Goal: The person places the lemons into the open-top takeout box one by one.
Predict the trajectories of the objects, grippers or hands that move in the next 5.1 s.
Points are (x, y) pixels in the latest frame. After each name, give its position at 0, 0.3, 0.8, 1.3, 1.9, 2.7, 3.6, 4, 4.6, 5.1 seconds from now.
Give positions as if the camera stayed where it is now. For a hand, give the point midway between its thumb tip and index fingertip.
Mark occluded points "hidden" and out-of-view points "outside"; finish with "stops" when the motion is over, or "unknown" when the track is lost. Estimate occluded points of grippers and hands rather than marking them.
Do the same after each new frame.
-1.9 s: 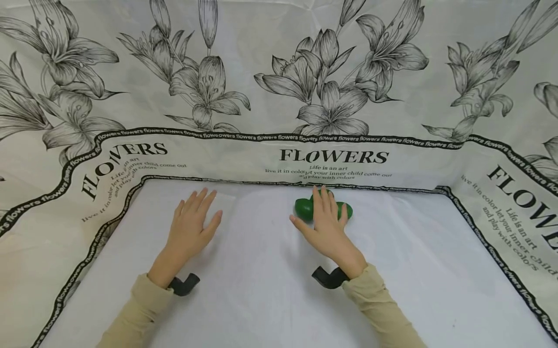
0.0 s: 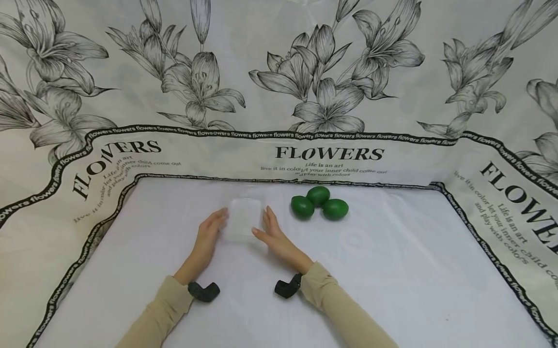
clear plastic takeout box: (243, 220) (249, 221) (259, 223) stops
left hand: (236, 213) (239, 216) (249, 222) (250, 220) (249, 216) (255, 221) stops
right hand: (270, 216) (276, 219) (288, 221) (293, 221) (308, 221) (359, 203) (334, 208) (335, 210) (334, 210) (331, 205)

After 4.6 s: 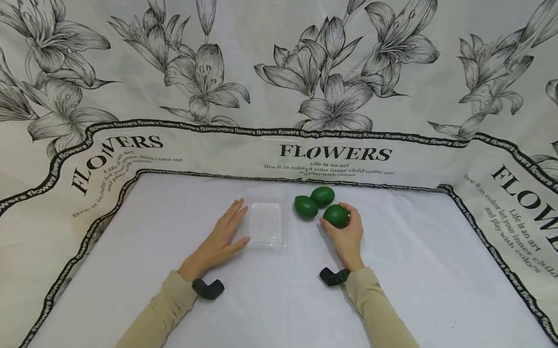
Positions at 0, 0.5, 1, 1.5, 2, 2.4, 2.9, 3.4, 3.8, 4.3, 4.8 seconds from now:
green lemon: (337, 216) (332, 210) (321, 200) (293, 194) (263, 210) (258, 217) (258, 219) (255, 218) (257, 215) (259, 205) (259, 206)
right hand: (339, 211) (336, 206) (324, 196) (295, 187) (265, 205) (261, 215) (261, 218) (262, 215) (263, 213) (268, 201) (268, 203)

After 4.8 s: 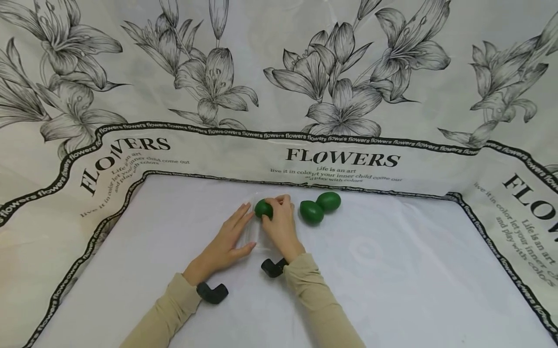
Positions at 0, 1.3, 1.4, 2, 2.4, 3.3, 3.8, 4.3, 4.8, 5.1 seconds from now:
green lemon: (328, 202) (328, 202) (328, 202) (329, 202) (330, 203) (330, 201) (333, 203) (336, 204) (342, 205) (342, 209)
right hand: (273, 207) (343, 191) (346, 193) (336, 200) (335, 203) (334, 195) (335, 197) (338, 199) (344, 200) (344, 203)

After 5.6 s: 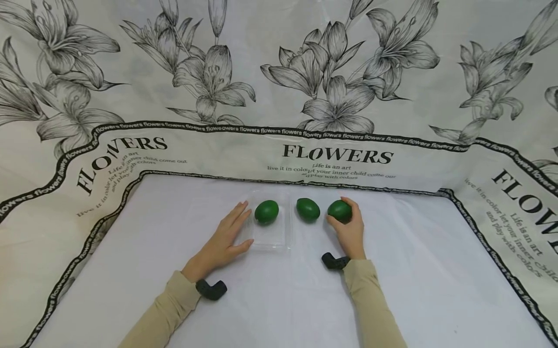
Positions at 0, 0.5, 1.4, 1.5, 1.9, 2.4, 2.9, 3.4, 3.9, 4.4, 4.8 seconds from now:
green lemon: (339, 212) (339, 207) (312, 202) (307, 204) (286, 216) (280, 223) (277, 224) stops
right hand: (343, 206) (344, 204) (316, 204) (312, 205) (293, 217) (283, 224) (279, 227) (278, 227) (281, 221) (311, 202) (317, 200)

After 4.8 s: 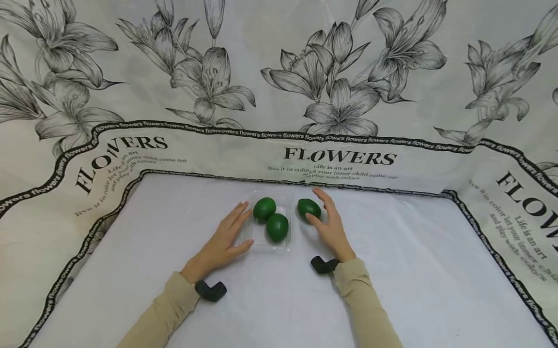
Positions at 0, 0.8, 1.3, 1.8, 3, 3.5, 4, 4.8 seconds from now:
green lemon: (309, 210) (309, 211) (309, 211) (311, 213) (297, 205) (273, 213) (264, 220) (261, 226)
right hand: (318, 201) (314, 211) (315, 211) (317, 212) (302, 204) (281, 212) (269, 222) (265, 227)

